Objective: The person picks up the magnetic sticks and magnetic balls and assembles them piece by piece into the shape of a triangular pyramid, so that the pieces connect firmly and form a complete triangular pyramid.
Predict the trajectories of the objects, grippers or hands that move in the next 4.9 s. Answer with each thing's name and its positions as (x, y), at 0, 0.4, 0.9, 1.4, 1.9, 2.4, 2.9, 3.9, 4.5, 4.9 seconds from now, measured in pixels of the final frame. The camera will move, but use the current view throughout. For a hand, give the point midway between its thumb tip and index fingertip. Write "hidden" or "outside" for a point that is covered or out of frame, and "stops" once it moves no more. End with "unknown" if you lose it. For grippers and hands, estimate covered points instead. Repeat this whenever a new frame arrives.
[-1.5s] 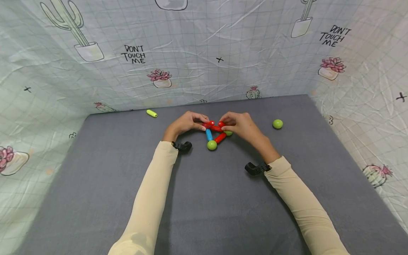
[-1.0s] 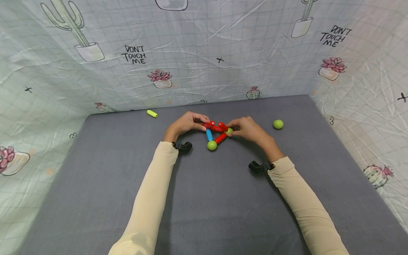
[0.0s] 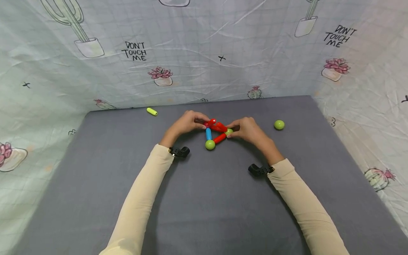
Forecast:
lime-yellow magnetic stick: (152, 111) (152, 111) (153, 112) (154, 114) (170, 115) (189, 128) (203, 133) (208, 132) stops
left hand: (207, 125) (204, 121) (157, 109) (153, 114) (169, 115) (189, 128) (202, 132) (207, 132) stops

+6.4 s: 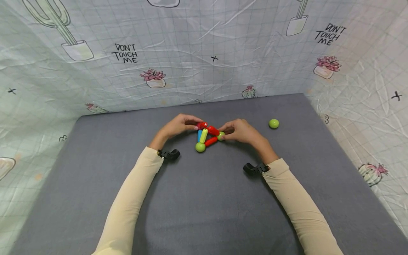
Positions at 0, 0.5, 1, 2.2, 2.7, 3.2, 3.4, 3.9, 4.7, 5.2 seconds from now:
green magnetic ball: (273, 123) (273, 123) hidden (273, 123) (270, 124) (261, 123) (257, 123) (250, 123) (235, 125) (225, 125)
right hand: (218, 135) (223, 130) (249, 121) (274, 122) (270, 122) (261, 122) (256, 122) (249, 122) (234, 126) (223, 125)

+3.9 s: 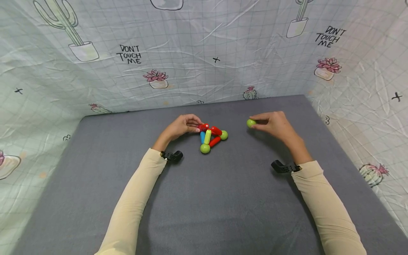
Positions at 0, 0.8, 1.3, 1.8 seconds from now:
green magnetic ball: (251, 123) (236, 125) (227, 125) (219, 124)
right hand: (250, 123) (236, 126) (225, 125) (217, 124)

